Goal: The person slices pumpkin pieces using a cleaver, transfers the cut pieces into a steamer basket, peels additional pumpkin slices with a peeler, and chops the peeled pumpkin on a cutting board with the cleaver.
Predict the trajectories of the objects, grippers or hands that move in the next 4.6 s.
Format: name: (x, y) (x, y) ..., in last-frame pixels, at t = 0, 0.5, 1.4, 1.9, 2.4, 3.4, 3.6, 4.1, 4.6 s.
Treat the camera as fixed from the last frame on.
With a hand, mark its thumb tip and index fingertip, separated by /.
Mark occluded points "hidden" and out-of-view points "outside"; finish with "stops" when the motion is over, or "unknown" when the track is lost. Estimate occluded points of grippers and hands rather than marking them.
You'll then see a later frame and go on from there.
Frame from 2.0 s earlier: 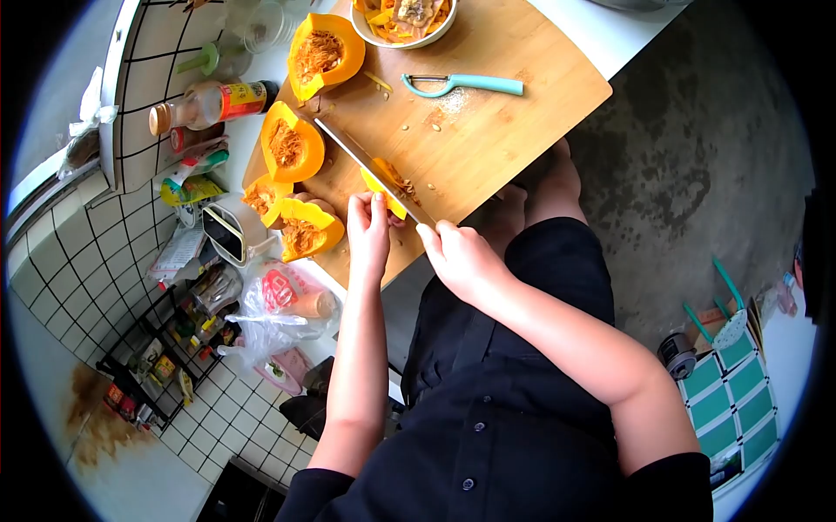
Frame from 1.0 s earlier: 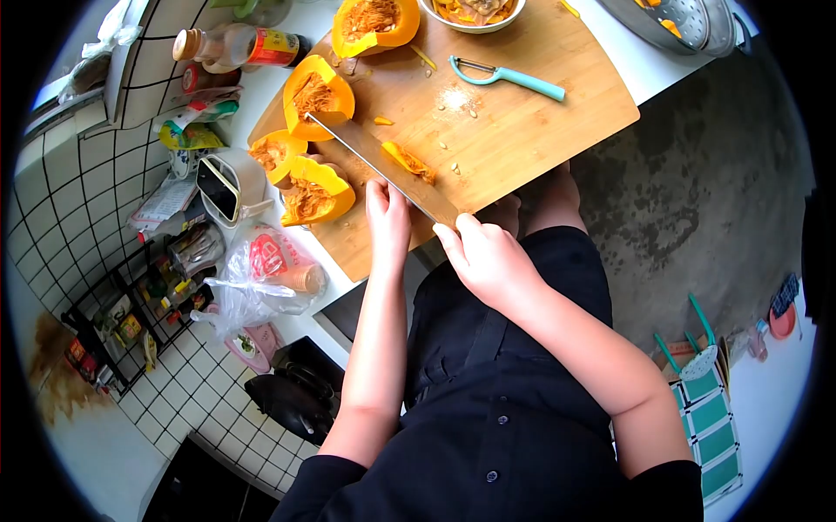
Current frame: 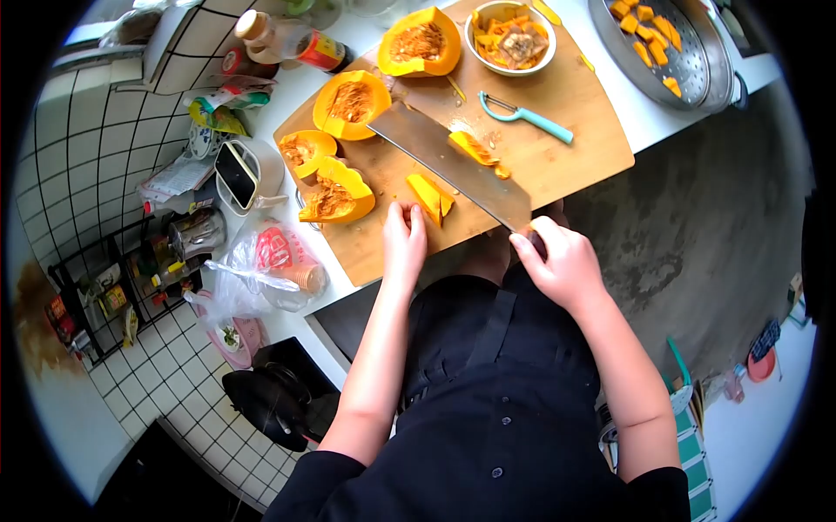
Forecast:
steel cleaver with dark handle: (460, 174) (556, 91) (615, 15) (638, 25) (593, 1) (550, 29) (556, 45) stops
mint green peeler: (525, 116) (525, 116) (525, 116) (525, 116) (525, 116) (525, 116) (517, 115) (416, 169) (402, 202)
small pumpkin wedge: (430, 198) (430, 198) (430, 198) (430, 198) (428, 193) (436, 211) (436, 210) (415, 201) (412, 190)
strip of pumpkin pulp: (477, 150) (533, 58) (549, 16) (526, 9) hidden hidden hidden hidden hidden
left hand: (415, 207)/(413, 210) (524, 73)/(492, 34) (568, 20)/outside outside (406, 180)/(385, 189) (405, 218)/(432, 193) (422, 228)/(421, 189) (417, 226)/(422, 200) (400, 217)/(413, 188)
right hand: (515, 240)/(533, 243) (580, 153)/(611, 147) (640, 87)/(668, 82) (676, 109)/(699, 105) (626, 73)/(630, 79) (581, 90)/(591, 72) (538, 130)/(548, 104) (449, 194)/(452, 191) (429, 216)/(442, 211)

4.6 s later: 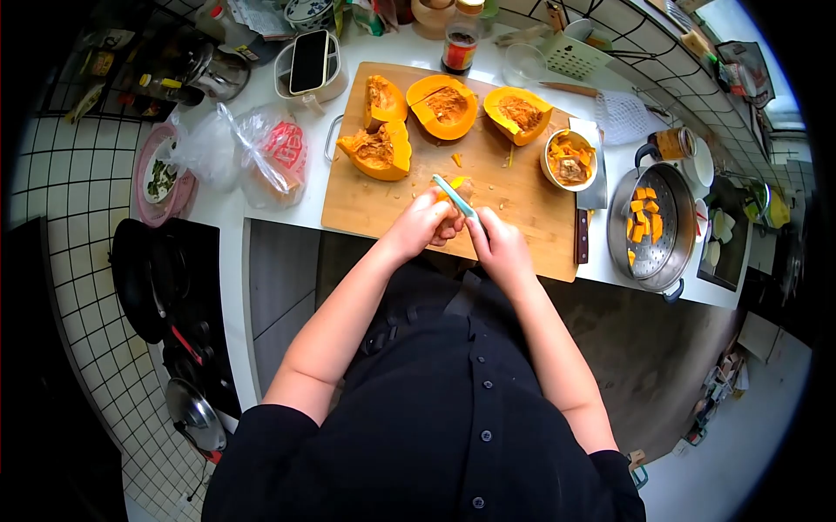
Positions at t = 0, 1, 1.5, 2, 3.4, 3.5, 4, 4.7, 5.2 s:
mint green peeler: (458, 201) (501, 190) (467, 211) (509, 212) (475, 217) (503, 208) (489, 198) (478, 205) (473, 204)
small pumpkin wedge: (452, 196) (460, 218) (451, 208) (457, 215) (458, 217) (464, 229) (453, 204) stops
left hand: (451, 209)/(466, 198) (457, 237)/(472, 220) (446, 206)/(455, 210) (454, 213)/(466, 218) (452, 215)/(453, 208) (457, 228)/(461, 219) (457, 207)/(458, 201) (467, 214)/(469, 202) (455, 215)/(463, 204)
right hand: (469, 222)/(474, 225) (501, 203)/(503, 215) (470, 229)/(480, 235) (507, 225)/(509, 236) (481, 238)/(496, 244) (505, 223)/(516, 231) (489, 224)/(488, 224) (475, 229)/(483, 227) (473, 225)/(488, 221)

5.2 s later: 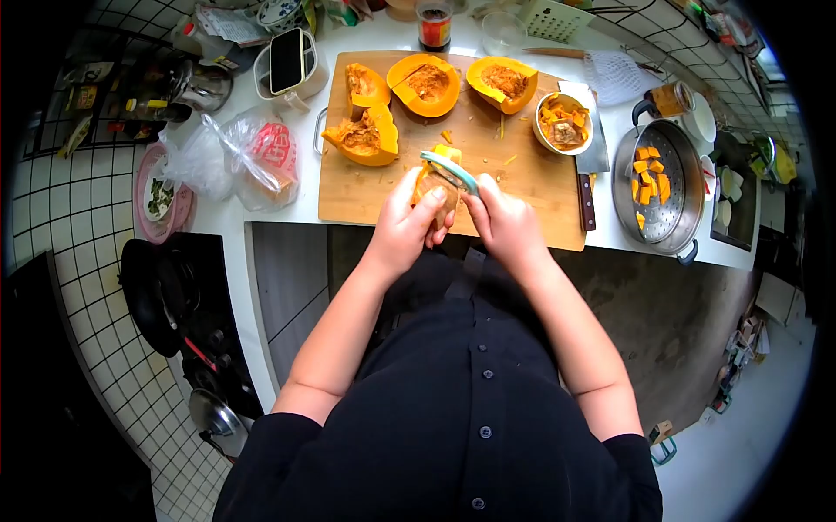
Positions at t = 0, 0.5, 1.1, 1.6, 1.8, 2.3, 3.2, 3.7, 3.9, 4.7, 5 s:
mint green peeler: (460, 176) (459, 173) (462, 167) (509, 156) (497, 168) (526, 132) (465, 196) (479, 183) (479, 181) (533, 123) (487, 155)
small pumpkin wedge: (438, 181) (434, 179) (433, 182) (426, 176) (429, 166) (476, 197) (461, 178) (467, 156) (468, 155) (459, 155) (457, 163)
left hand: (439, 189)/(448, 177) (433, 183)/(446, 176) (436, 183)/(446, 179) (416, 177)/(435, 174) (419, 170)/(440, 157) (453, 207)/(468, 186) (469, 210)/(469, 212) (471, 194)/(471, 188) (471, 191)/(471, 188) (468, 191)/(469, 151) (469, 185)/(463, 146)
right hand: (462, 198)/(479, 192) (463, 192)/(483, 182) (462, 188)/(480, 185) (504, 176)/(513, 188) (469, 196)/(483, 202) (492, 189)/(513, 168) (482, 219)/(498, 215) (487, 200)/(505, 163) (487, 204)/(504, 134) (522, 157)/(526, 123) (489, 178)/(498, 134)

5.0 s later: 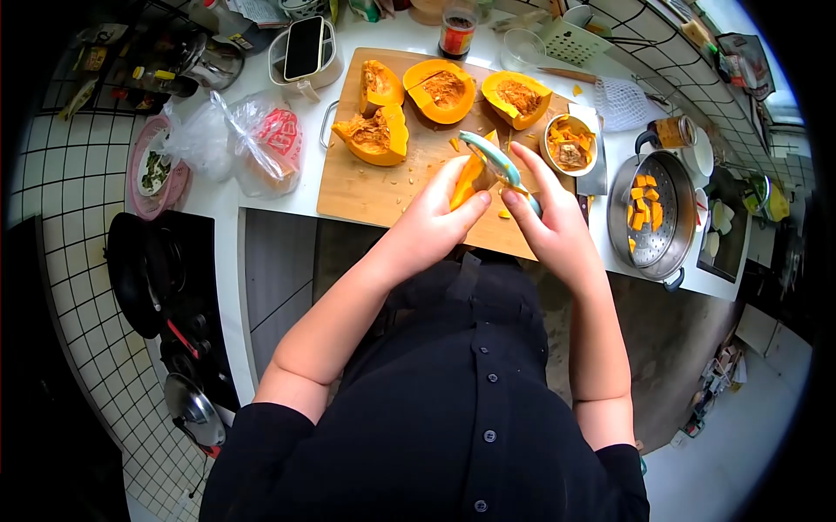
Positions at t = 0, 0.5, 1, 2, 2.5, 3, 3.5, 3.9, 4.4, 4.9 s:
mint green peeler: (506, 170) (505, 162) (499, 167) (540, 170) (519, 157) (506, 178) (538, 163) (499, 186) (484, 197) (484, 187)
small pumpkin wedge: (474, 174) (475, 184) (468, 192) (438, 174) (485, 202) (453, 186) (461, 179) (464, 190) (477, 175) (476, 174)
left hand: (485, 196)/(481, 158) (482, 203)/(478, 164) (470, 211)/(473, 178) (434, 195)/(448, 170) (489, 226)/(476, 177) (457, 206)/(439, 184) (471, 218)/(485, 178) (465, 212)/(490, 179) (469, 216)/(486, 171) (469, 212)/(476, 207)
right hand: (507, 192)/(517, 150) (498, 197)/(495, 187) (497, 195)/(492, 177) (537, 189)/(545, 185) (486, 200)/(491, 172) (517, 205)/(516, 179) (543, 193)/(539, 186) (500, 215)/(495, 217) (489, 221)/(501, 217) (491, 213)/(508, 210)

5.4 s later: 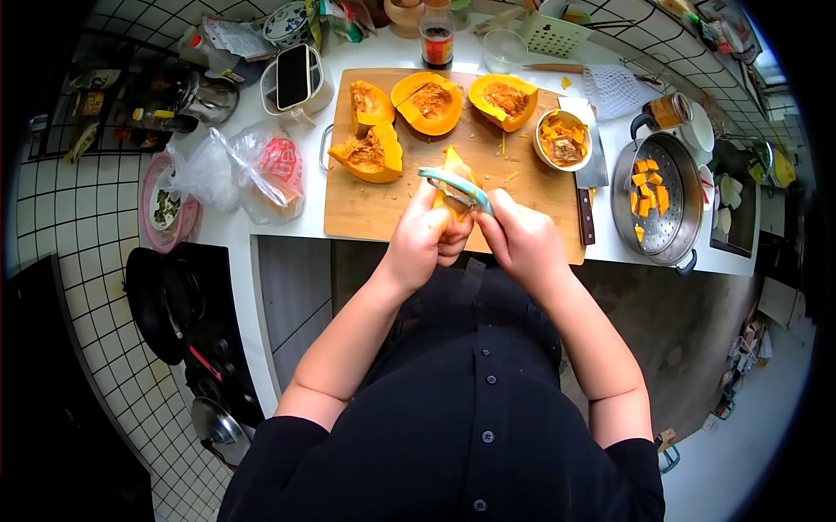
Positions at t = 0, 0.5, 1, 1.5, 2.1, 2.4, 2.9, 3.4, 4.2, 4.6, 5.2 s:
mint green peeler: (468, 191) (467, 185) (470, 178) (476, 198) (478, 204) (482, 190) (487, 197) (554, 155) (492, 193) (479, 204) (504, 194)
small pumpkin wedge: (455, 183) (448, 186) (445, 190) (451, 210) (450, 219) (456, 205) (454, 214) (436, 200) (445, 193) (451, 208) (454, 204)
left hand: (452, 217)/(468, 190) (448, 219)/(462, 183) (452, 219)/(456, 172) (438, 241)/(464, 206) (430, 248)/(461, 232) (454, 243)/(472, 194) (441, 251)/(471, 204) (427, 228)/(459, 194) (419, 162)/(464, 192) (430, 173)/(470, 207) (432, 171)/(476, 194)
right hand: (475, 218)/(494, 214) (471, 216)/(491, 213) (468, 209)/(491, 211) (480, 221)/(506, 216) (496, 219)/(520, 214) (488, 214)/(515, 209) (499, 217)/(525, 213) (555, 180)/(571, 189) (491, 219)/(492, 217) (483, 229)/(497, 227) (509, 219)/(515, 220)

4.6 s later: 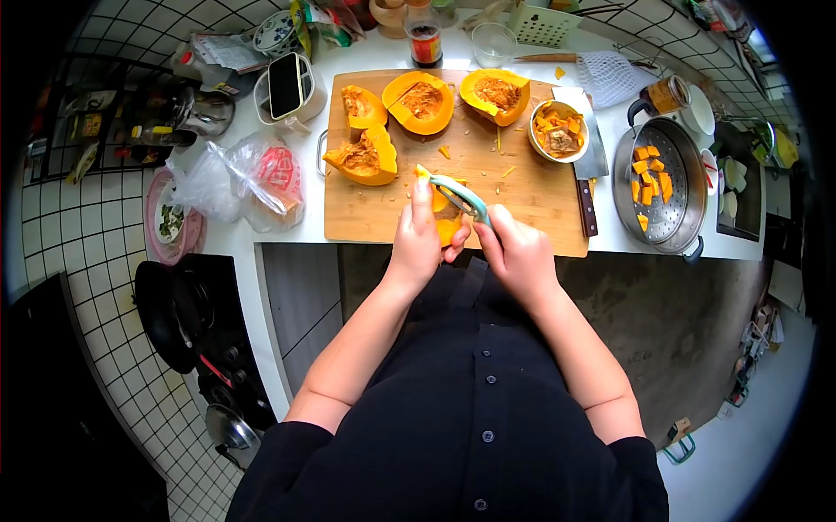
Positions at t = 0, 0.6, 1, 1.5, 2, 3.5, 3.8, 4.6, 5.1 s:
mint green peeler: (470, 202) (493, 191) (482, 202) (484, 202) (487, 189) (530, 171) (564, 140) (485, 217) (487, 209)
small pumpkin wedge: (441, 209) (443, 204) (447, 203) (448, 205) (456, 193) (465, 184) (503, 219) (464, 195) (480, 193)
left hand: (417, 175)/(461, 206) (418, 173)/(465, 193) (426, 170)/(473, 194) (426, 174)/(467, 193) (434, 169)/(470, 177) (461, 192)/(485, 165) (467, 224)/(487, 191) (432, 177)/(478, 199) (439, 184)/(482, 199)
right hand: (476, 228)/(490, 225) (500, 217)/(507, 217) (502, 224)/(510, 215) (505, 223)/(519, 213) (500, 212)/(525, 207) (495, 192)/(503, 197) (519, 179)/(540, 173) (495, 248)/(505, 242) (493, 237)/(510, 229)

